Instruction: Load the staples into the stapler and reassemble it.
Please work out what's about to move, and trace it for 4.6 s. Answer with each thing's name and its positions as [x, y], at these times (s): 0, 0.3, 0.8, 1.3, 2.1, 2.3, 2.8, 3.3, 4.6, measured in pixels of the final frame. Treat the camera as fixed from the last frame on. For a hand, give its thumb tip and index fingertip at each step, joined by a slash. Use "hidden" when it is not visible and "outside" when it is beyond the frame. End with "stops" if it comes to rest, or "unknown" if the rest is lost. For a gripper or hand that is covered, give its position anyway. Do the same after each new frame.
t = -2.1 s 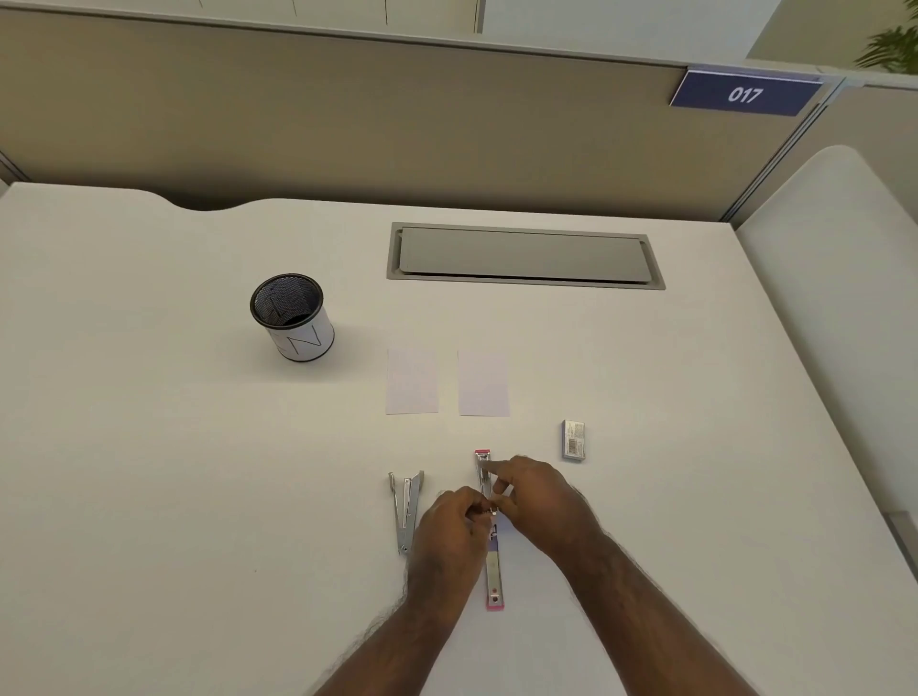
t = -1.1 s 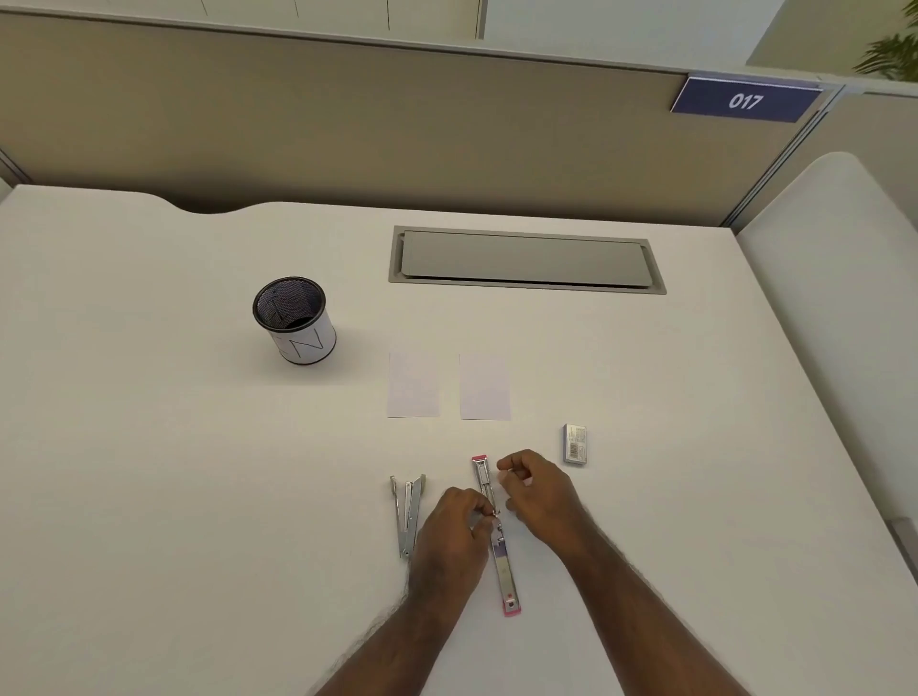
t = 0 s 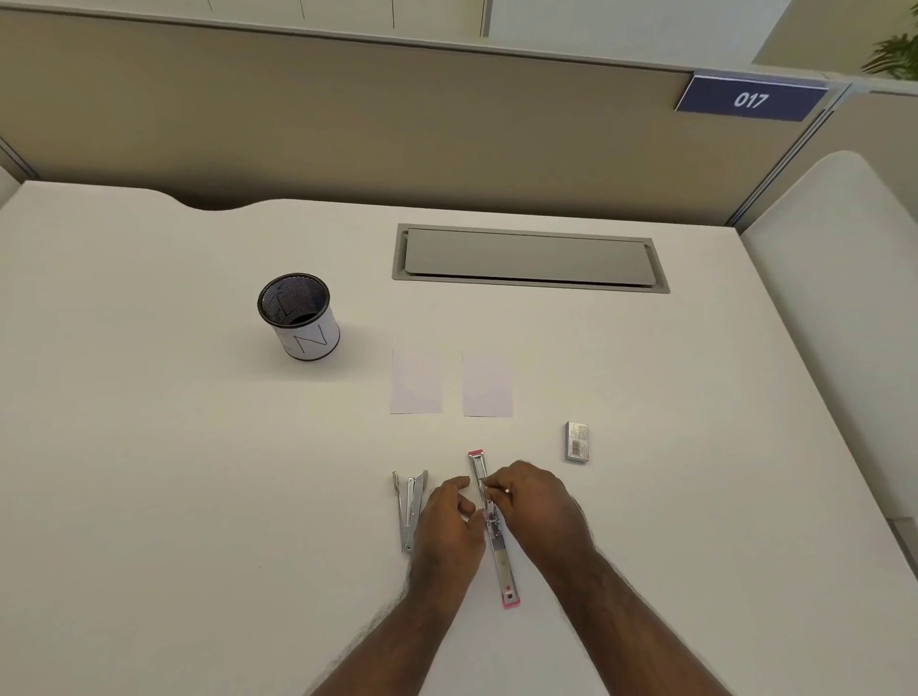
pink-tipped stapler: [495, 530] [494, 533] [492, 532] [499, 520] [510, 498] [517, 494] [518, 498] [522, 497] [499, 499]
left hand: [478, 506]/[468, 475] [484, 506]/[468, 474] [462, 508]/[469, 475] [467, 492]/[476, 476] [499, 470]/[504, 461] [512, 482]/[519, 467] [516, 488]/[522, 470] [515, 486]/[527, 471] [476, 495]/[481, 519]
right hand: [491, 481]/[483, 481] [493, 483]/[480, 485] [490, 510]/[503, 503] [502, 532]/[510, 532] [538, 490]/[536, 465] [523, 484]/[516, 472] [516, 490]/[502, 474] [519, 483]/[508, 468] [495, 496]/[502, 496]

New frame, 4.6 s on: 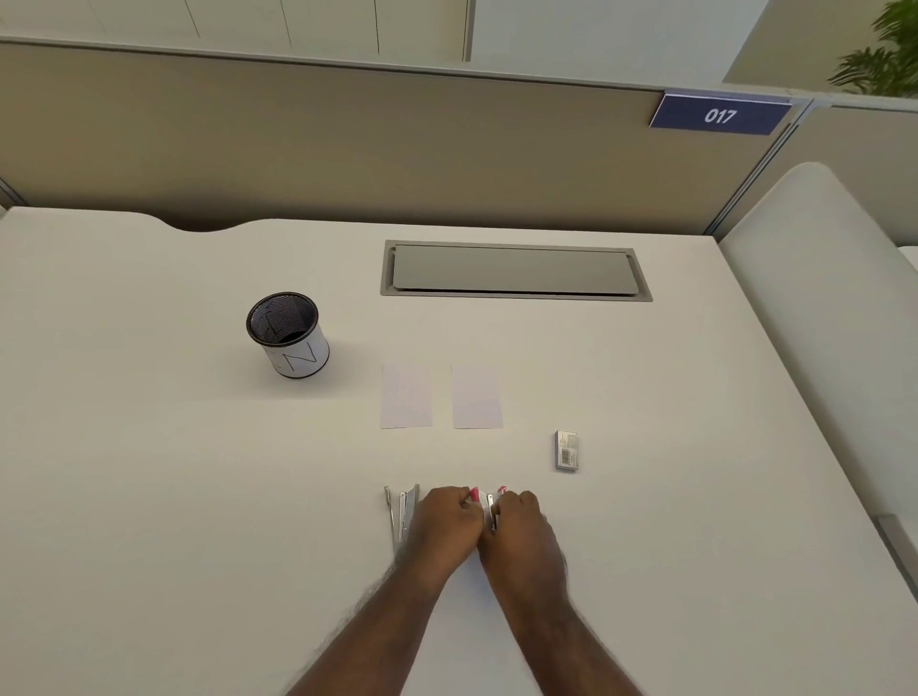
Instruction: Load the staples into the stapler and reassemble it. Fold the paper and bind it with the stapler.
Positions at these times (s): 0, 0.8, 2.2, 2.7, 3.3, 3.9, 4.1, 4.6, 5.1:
pale lilac paper: [476, 395] [482, 395] [482, 436] [468, 443] [461, 444] [464, 450] [465, 456] [460, 471] [469, 476]
left hand: [467, 507]/[472, 531] [483, 410]/[464, 384] [449, 443]/[465, 439] [442, 430]/[462, 430] [449, 441]/[460, 438] [450, 446]/[465, 438] [452, 441]/[461, 430] [458, 431]/[461, 442] [470, 439]/[474, 443]
right hand: [487, 508]/[493, 507] [496, 513]/[499, 501] [516, 432]/[513, 420] [488, 473]/[468, 437] [495, 446]/[491, 420] [495, 443]/[488, 452] [491, 447]/[484, 455] [481, 458]/[479, 471] [481, 455]/[484, 468]

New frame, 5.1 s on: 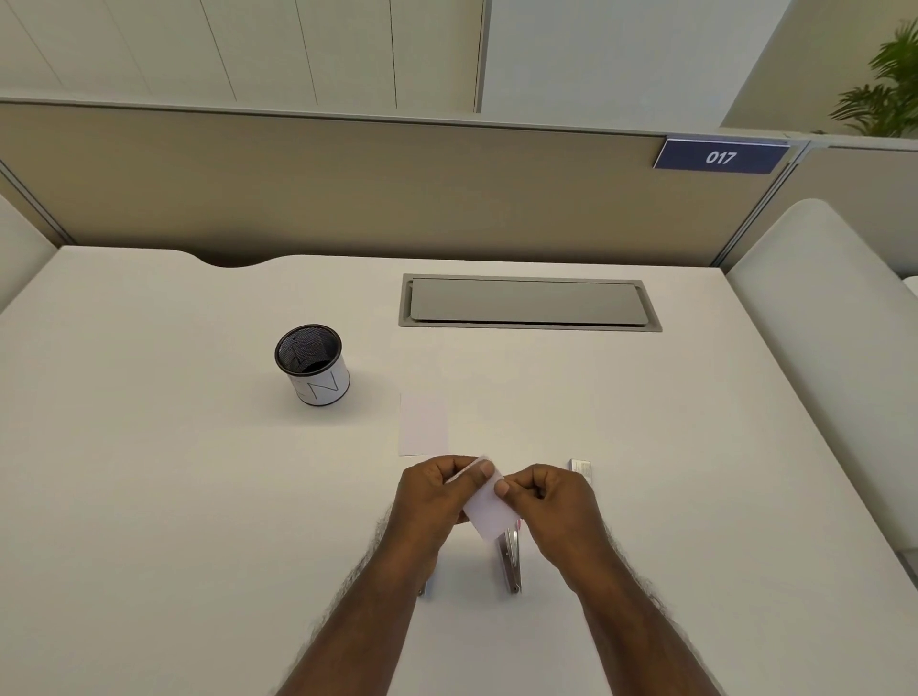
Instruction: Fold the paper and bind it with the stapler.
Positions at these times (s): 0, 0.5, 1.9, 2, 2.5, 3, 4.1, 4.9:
pink-tipped stapler: [511, 557] [511, 557] [509, 502] [504, 502] [503, 501] [505, 505] [505, 535] [501, 575]
pale lilac paper: [488, 502] [469, 478] [480, 488] [486, 491] [491, 496] [494, 500] [469, 473] [492, 398]
left hand: [487, 466]/[492, 470] [455, 469]/[466, 467] [464, 471]/[473, 461] [468, 473]/[478, 464] [473, 477]/[486, 470] [477, 479]/[489, 474] [450, 482]/[452, 481] [466, 407]/[469, 390]
right hand: [498, 482]/[502, 494] [503, 520]/[531, 504] [500, 495]/[497, 502] [497, 495]/[503, 515] [495, 495]/[506, 519] [501, 499]/[512, 522] [489, 515]/[511, 524] [506, 385]/[500, 377]

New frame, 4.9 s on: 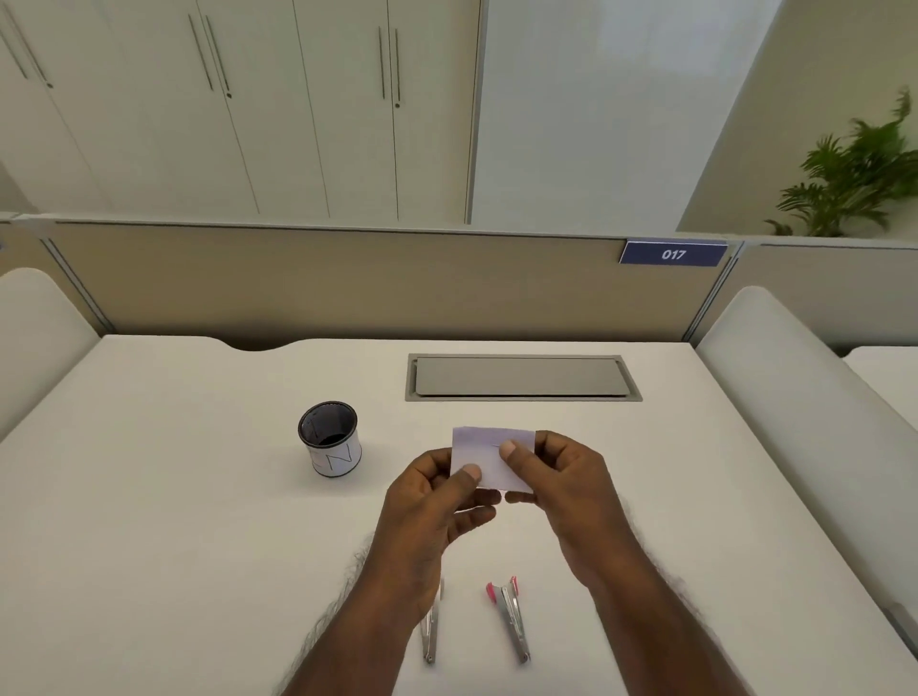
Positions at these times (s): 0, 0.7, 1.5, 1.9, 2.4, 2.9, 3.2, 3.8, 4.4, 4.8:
pale lilac paper: [493, 458] [505, 409] [486, 393] [488, 407] [484, 413] [480, 403] [449, 396] [419, 432] [358, 425] [330, 417]
left hand: [473, 466]/[475, 452] [478, 405]/[468, 393] [463, 377]/[489, 366] [470, 385]/[489, 382] [467, 388]/[492, 388] [451, 399]/[468, 389] [440, 401]/[464, 389] [372, 427]/[395, 414] [307, 488]/[289, 443] [321, 507]/[303, 465]
right hand: [504, 446]/[499, 440] [518, 402]/[517, 404] [498, 374]/[492, 369] [496, 388]/[483, 375] [495, 396]/[480, 395] [473, 412]/[473, 412] [442, 455]/[435, 399] [452, 427]/[446, 428] [383, 425]/[374, 419] [348, 409]/[341, 412]

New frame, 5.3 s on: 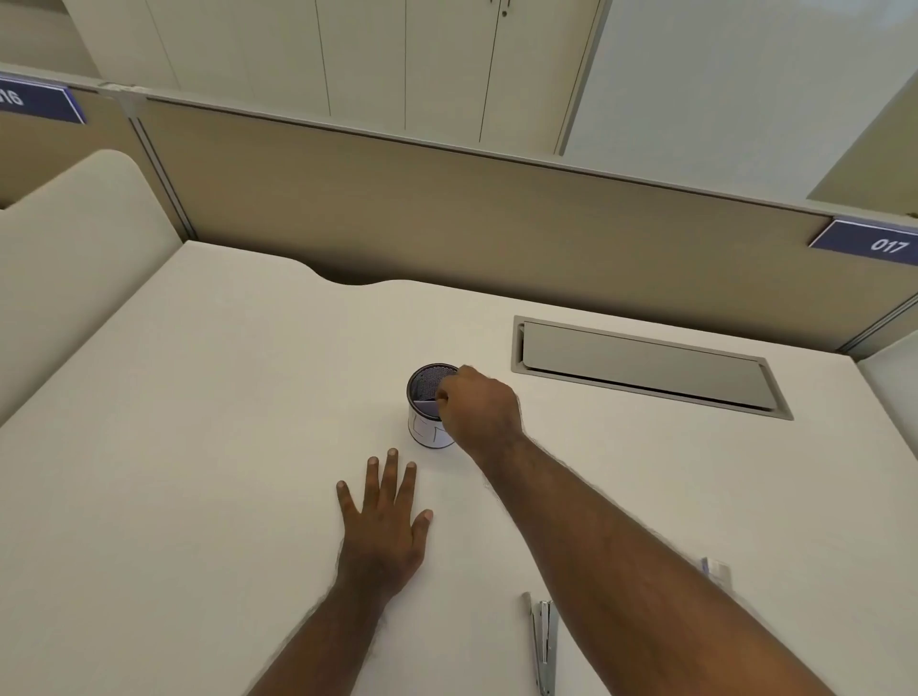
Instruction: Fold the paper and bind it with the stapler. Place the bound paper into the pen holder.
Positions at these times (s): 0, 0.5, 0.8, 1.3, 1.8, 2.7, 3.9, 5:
silver stapler: [542, 643] [542, 643] [542, 643] [542, 643] [542, 643] [549, 624] outside [561, 656]
left hand: [424, 512]/[409, 482] [425, 500]/[408, 482] [426, 514]/[409, 482] [469, 559]/[448, 508] [527, 656]/[509, 589] [564, 637]/[540, 607] [598, 671]/[593, 674] [537, 577]/[559, 572]
right hand: [451, 395]/[445, 396] [443, 397]/[444, 398] [462, 380]/[445, 383] [621, 497]/[603, 488] [655, 694]/[674, 622] [605, 679]/[599, 630] [590, 672]/[593, 674] outside

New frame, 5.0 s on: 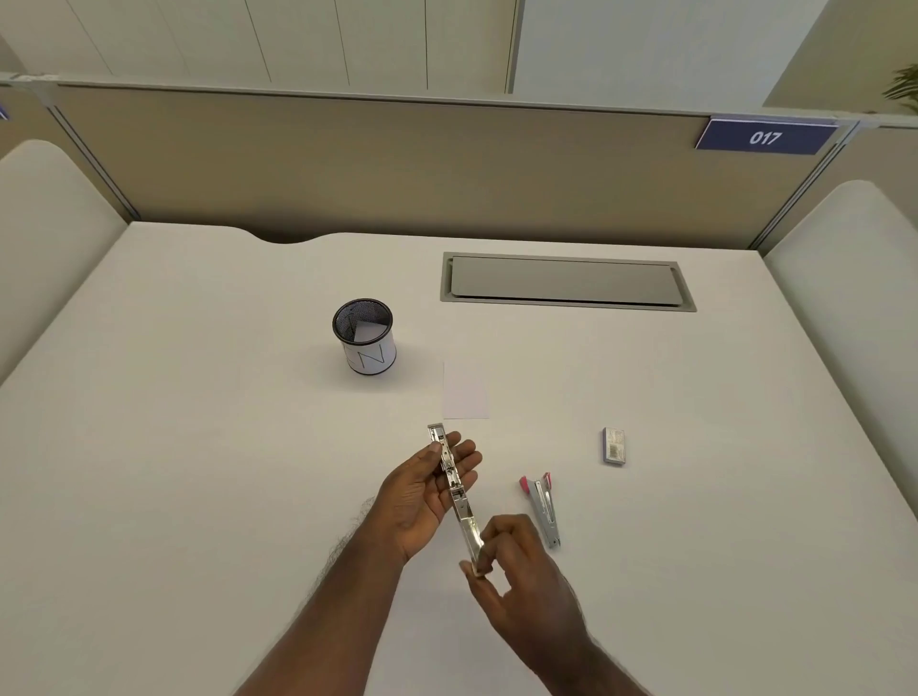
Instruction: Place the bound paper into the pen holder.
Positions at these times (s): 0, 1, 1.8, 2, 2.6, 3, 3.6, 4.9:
silver stapler: [458, 497] [462, 511] [462, 521] [463, 519] [466, 520] [456, 509] [455, 512] [459, 535]
left hand: [441, 445]/[462, 442] [461, 449]/[482, 448] [462, 459]/[487, 457] [464, 456]/[488, 454] [472, 459]/[496, 462] [456, 447]/[479, 447] [454, 449]/[477, 444] [463, 471]/[485, 485]
right hand: [461, 570]/[480, 566] [471, 470]/[462, 436] [470, 496]/[477, 498] [471, 494]/[470, 487] [481, 492]/[475, 486] [464, 504]/[467, 500] [465, 472]/[452, 450] [466, 504]/[468, 503]

